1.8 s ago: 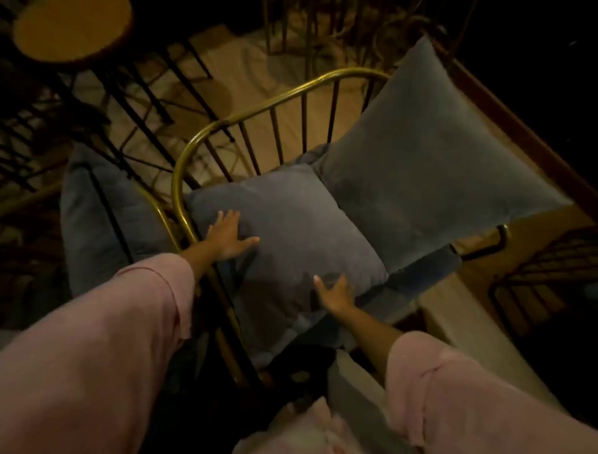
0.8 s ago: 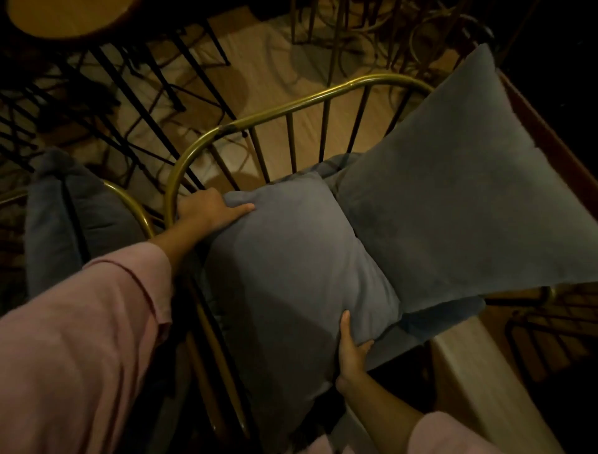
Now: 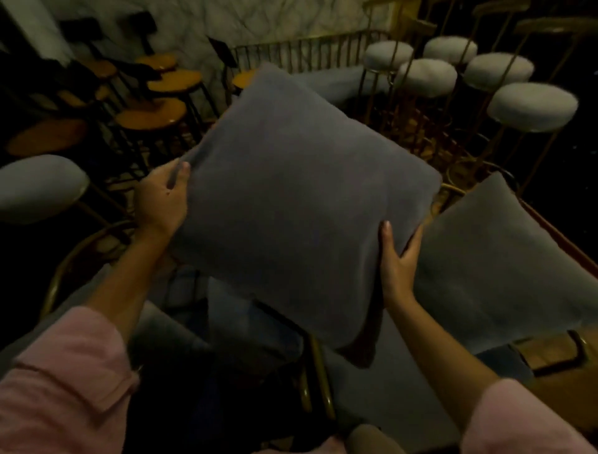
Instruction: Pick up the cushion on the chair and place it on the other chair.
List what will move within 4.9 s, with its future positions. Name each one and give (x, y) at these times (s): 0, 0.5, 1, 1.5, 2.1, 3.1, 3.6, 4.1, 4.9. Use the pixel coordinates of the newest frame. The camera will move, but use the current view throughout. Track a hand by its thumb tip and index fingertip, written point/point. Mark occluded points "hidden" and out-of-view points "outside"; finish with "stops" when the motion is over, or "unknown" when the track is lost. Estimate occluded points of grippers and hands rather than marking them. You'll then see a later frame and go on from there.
blue-grey velvet cushion: (299, 206) (144, 259) (173, 298) (155, 315) stops
grey-green velvet cushion: (500, 267) (500, 267) (500, 267) (500, 267) (500, 267) (468, 267) (411, 299) (412, 311) (413, 301)
left hand: (179, 160)/(177, 168) outside (141, 345)/(110, 328) (228, 284)/(223, 267) (390, 284)/(388, 289) (406, 271)/(421, 277) (366, 293)/(357, 311) (373, 300)/(347, 319) (134, 283)/(108, 282)
right hand: (384, 221)/(418, 214) (170, 235)/(218, 196) (172, 300)/(190, 260) (269, 290)/(281, 272) (528, 270)/(523, 265) (517, 248)/(532, 241) (465, 292)/(469, 285) (453, 294)/(471, 293) (225, 257)/(237, 239)

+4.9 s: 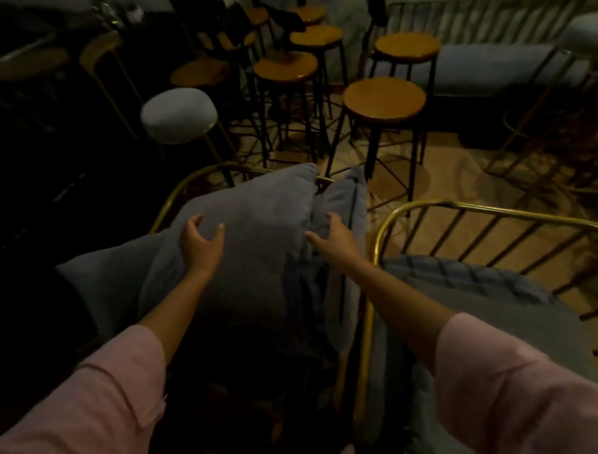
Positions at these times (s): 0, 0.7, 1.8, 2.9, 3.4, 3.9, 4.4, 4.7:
blue-grey velvet cushion: (243, 253) (246, 267) (539, 170) (525, 232) stops
blue-grey velvet cushion: (338, 271) (338, 271) (338, 271) (338, 271) (338, 271) (323, 263) (348, 296) (335, 287)
left hand: (223, 224)/(204, 215) (167, 238)/(160, 260) (476, 116)/(470, 130) (421, 216)/(402, 205) (274, 269)/(267, 273) (295, 272)/(276, 274) (276, 260)/(282, 278) (278, 254)/(271, 269)
right hand: (308, 231)/(326, 216) (263, 214)/(301, 211) outside (523, 253)/(515, 263) (336, 241)/(359, 249) (333, 262)/(350, 256) (397, 295)/(413, 284) (405, 292)/(414, 281)

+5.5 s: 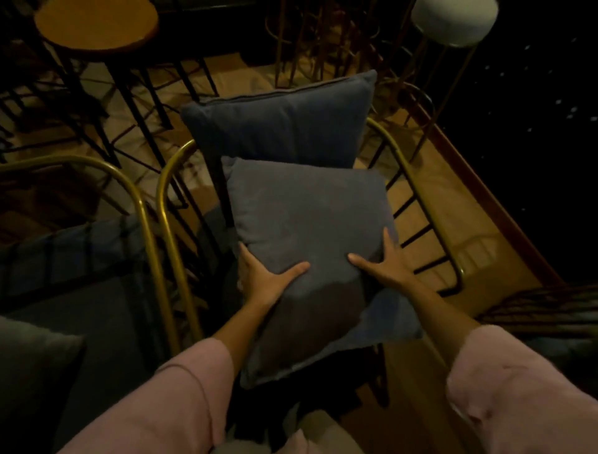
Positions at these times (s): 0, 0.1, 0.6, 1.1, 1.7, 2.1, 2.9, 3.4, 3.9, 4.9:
blue-grey velvet cushion: (318, 257) (320, 257) (324, 242) (324, 242) (324, 242) (324, 242) (324, 242) (324, 242) (324, 242) (267, 247)
grey-green velvet cushion: (33, 384) (33, 384) (33, 384) (33, 384) (33, 384) outside outside (2, 355) stops
left hand: (307, 263)/(242, 240) (313, 261)/(244, 242) (275, 277)/(231, 247) outside outside outside outside (7, 372)/outside (243, 267)/(214, 249) (155, 197)/(149, 208)
right hand: (349, 251)/(388, 228) (347, 255)/(387, 232) (334, 253)/(350, 229) (96, 318)/(106, 285) outside outside (69, 329)/(117, 330) (101, 319)/(131, 294) (352, 259)/(367, 268) (346, 217)/(329, 224)

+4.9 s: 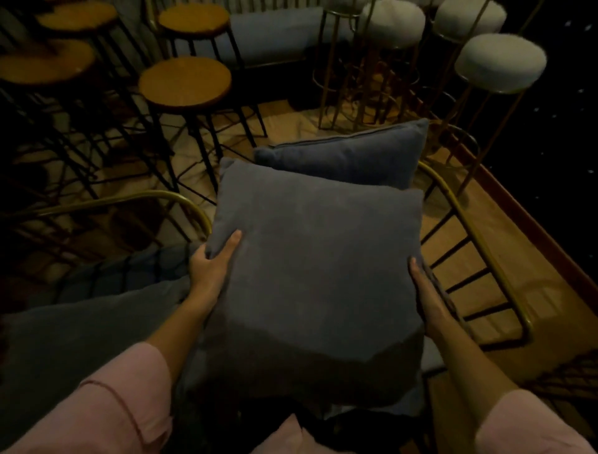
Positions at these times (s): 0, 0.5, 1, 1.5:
blue-grey velvet cushion: (318, 281) (88, 236) (52, 226) (60, 228)
left hand: (234, 233)/(225, 242) outside outside outside
right hand: (404, 258)/(385, 263) (130, 181)/(161, 182) (82, 183)/(114, 186) (94, 172)/(126, 177)

